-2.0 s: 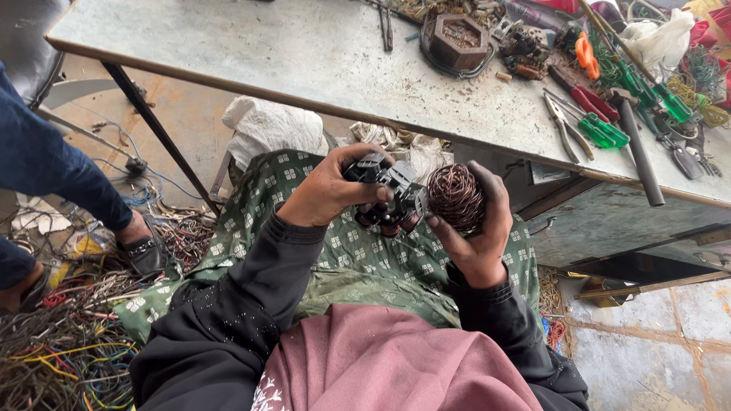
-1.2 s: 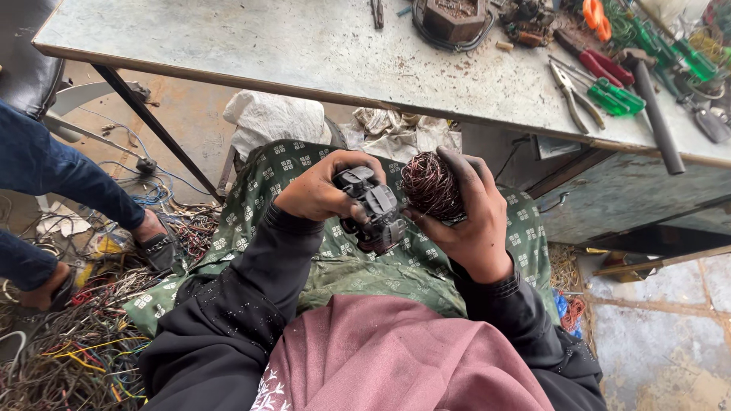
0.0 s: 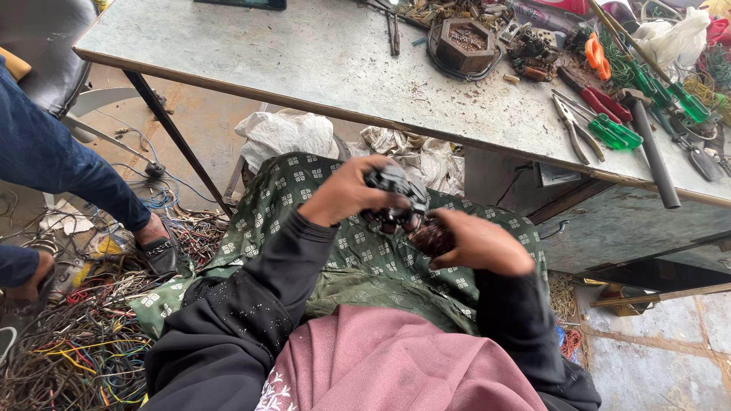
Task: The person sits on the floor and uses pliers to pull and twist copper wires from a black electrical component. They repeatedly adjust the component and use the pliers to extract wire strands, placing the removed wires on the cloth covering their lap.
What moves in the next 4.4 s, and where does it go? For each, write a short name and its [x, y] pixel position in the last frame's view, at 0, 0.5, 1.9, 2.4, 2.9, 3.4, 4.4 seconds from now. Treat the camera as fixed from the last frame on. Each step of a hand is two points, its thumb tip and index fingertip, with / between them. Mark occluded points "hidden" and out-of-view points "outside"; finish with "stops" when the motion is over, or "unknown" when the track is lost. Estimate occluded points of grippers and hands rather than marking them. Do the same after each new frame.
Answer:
black motor stator with copper coils: [396, 198] [399, 208] [388, 187] [396, 198] [401, 196] [392, 199] [378, 184]
ball of copper wire: [433, 236] [421, 249] stops
left hand: [403, 207]/[405, 189] [412, 209]/[411, 192] [390, 163]/[389, 170] [407, 182]/[402, 183] [403, 174]/[408, 181] [398, 184]/[396, 181] [388, 171]/[380, 162]
right hand: [435, 269]/[436, 218] [438, 231]/[431, 216] [420, 211]/[417, 200] [418, 205]/[423, 194] [454, 181]/[450, 170] [417, 217]/[414, 220] [442, 196]/[435, 196]

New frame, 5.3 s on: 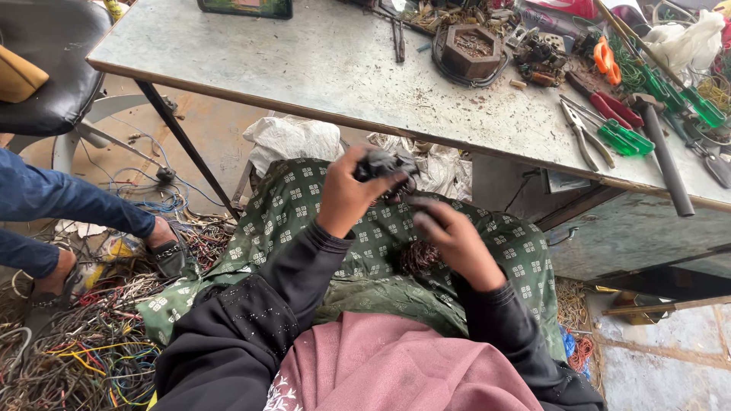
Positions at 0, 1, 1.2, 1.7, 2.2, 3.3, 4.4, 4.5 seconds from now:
black motor stator with copper coils: [387, 176] [386, 182] [386, 183] [384, 188] [394, 181] [385, 210] [386, 193] [392, 203]
left hand: [403, 175]/[385, 159] [398, 174]/[383, 165] [396, 175]/[378, 160] [386, 184]/[386, 174] [399, 177]/[391, 167] [395, 207]/[400, 190] [394, 188]/[395, 173] [400, 197]/[405, 178]
right hand: [421, 219]/[414, 203] [417, 227]/[414, 216] [410, 228]/[407, 217] [425, 218]/[414, 209] [413, 217]/[418, 193] [445, 206]/[443, 200] [456, 210]/[454, 203] [451, 206]/[447, 205]

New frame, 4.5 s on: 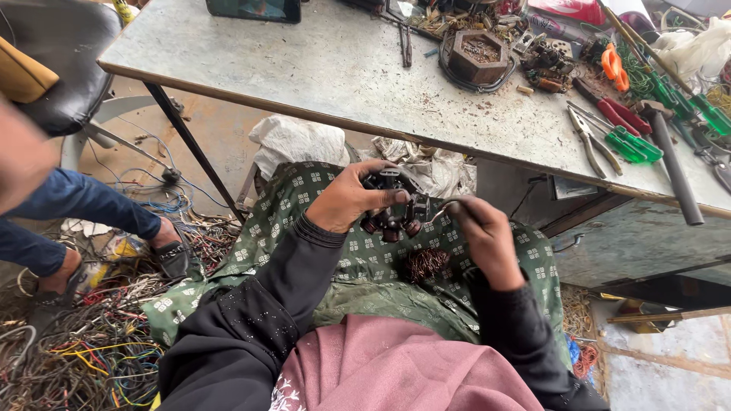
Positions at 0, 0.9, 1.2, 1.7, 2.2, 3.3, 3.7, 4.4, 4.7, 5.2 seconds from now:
black motor stator with copper coils: [393, 204] [388, 191] [392, 197] [400, 212] [395, 210] [399, 200] [403, 194] [397, 188] [398, 184] [408, 196]
left hand: [401, 199]/[406, 180] [401, 195]/[397, 174] [405, 199]/[404, 176] [415, 227]/[415, 192] [413, 221]/[405, 191] [413, 209]/[406, 184] [412, 193]/[407, 179] [396, 178]/[389, 168] [404, 185]/[395, 171] [415, 198]/[409, 183]
right hand: [454, 207]/[449, 207] [420, 232]/[426, 217] [445, 220]/[445, 217] [472, 202]/[471, 193] [440, 246]/[437, 230] [474, 199]/[468, 199] [437, 201]/[440, 170] [421, 242]/[415, 228] [459, 221]/[452, 214] [454, 202]/[456, 188]

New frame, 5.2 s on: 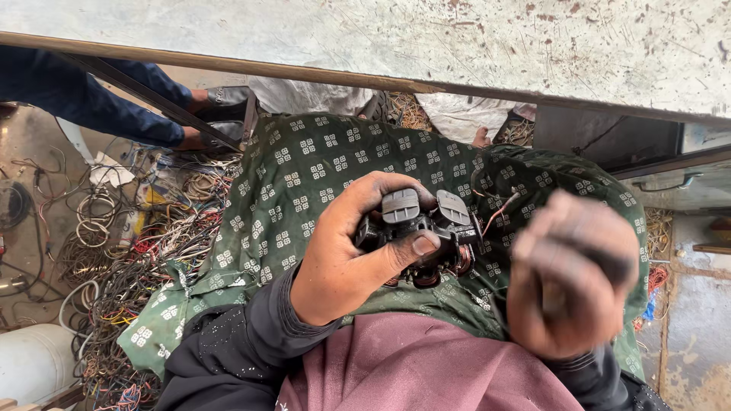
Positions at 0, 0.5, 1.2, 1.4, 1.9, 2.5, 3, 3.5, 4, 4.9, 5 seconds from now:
black motor stator with copper coils: [420, 234] [420, 240] [409, 250] [361, 209] [416, 275] [392, 282] [400, 352] [388, 278] [389, 249] [319, 189] [310, 183]
left hand: [432, 246]/[424, 202] [434, 257]/[426, 209] [401, 241]/[405, 195] [347, 197]/[337, 146] [444, 293]/[431, 229] [419, 292]/[373, 236] [398, 392]/[419, 286] [397, 293]/[413, 211] [393, 247]/[393, 184] [341, 187]/[295, 137] [329, 189]/[284, 133]
right hand: [510, 249]/[517, 232] [453, 293]/[457, 297] [446, 240]/[451, 226] [444, 273]/[429, 252] [521, 244]/[513, 226] [466, 307]/[463, 285] [564, 269]/[553, 259] [634, 219]/[610, 207] [454, 267]/[453, 233] [655, 313]/outside outside

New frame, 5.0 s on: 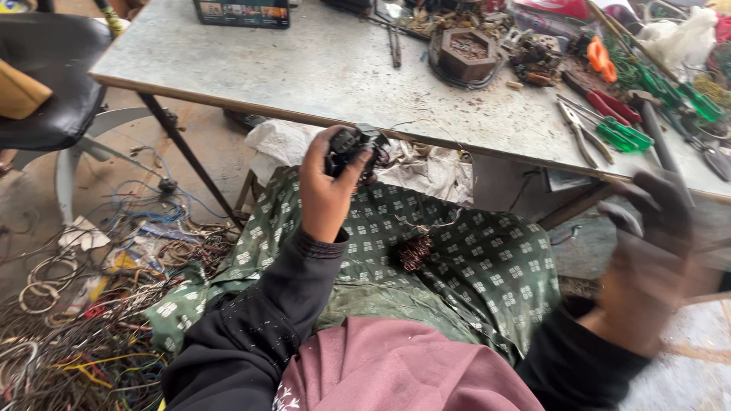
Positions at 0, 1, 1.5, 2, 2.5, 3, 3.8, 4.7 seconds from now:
black motor stator with copper coils: [358, 154] [373, 175] [402, 211] [391, 195] [377, 180] [399, 193] [393, 209] [388, 201]
left hand: [368, 155]/[349, 131] [380, 170]/[359, 150] [411, 226]/[411, 191] [402, 200]/[394, 163] [387, 187]/[375, 150] [413, 204]/[409, 162] [390, 182]/[391, 178] [388, 195]/[392, 169]
right hand: [614, 231]/[643, 191] [418, 232]/[415, 222] [494, 208]/[494, 193] [544, 228]/[559, 203] [517, 253]/[540, 225] [598, 364]/[640, 304] [434, 232]/[433, 213] [473, 216]/[473, 205]

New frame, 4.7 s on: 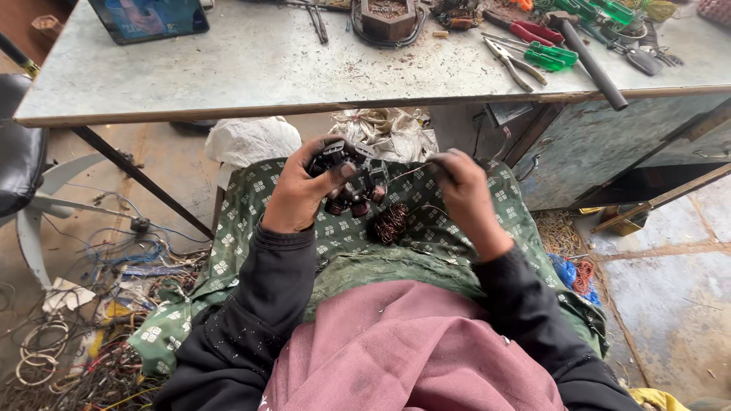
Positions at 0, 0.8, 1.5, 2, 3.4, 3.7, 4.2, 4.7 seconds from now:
black motor stator with copper coils: [349, 176] [341, 164] [343, 164] [358, 178] [341, 165] [369, 181] [347, 171] [349, 168]
left hand: [346, 169]/[345, 145] [348, 155]/[335, 138] [348, 157]/[334, 142] [365, 178]/[354, 153] [350, 157]/[331, 145] [373, 167]/[368, 149] [353, 165]/[343, 146] [347, 153]/[341, 140]
right hand: [434, 169]/[431, 159] [413, 191]/[408, 179] [389, 202]/[390, 162] [421, 178]/[416, 168] [384, 212]/[386, 165] [399, 201]/[396, 171] [420, 176]/[425, 181] [401, 194]/[404, 153]

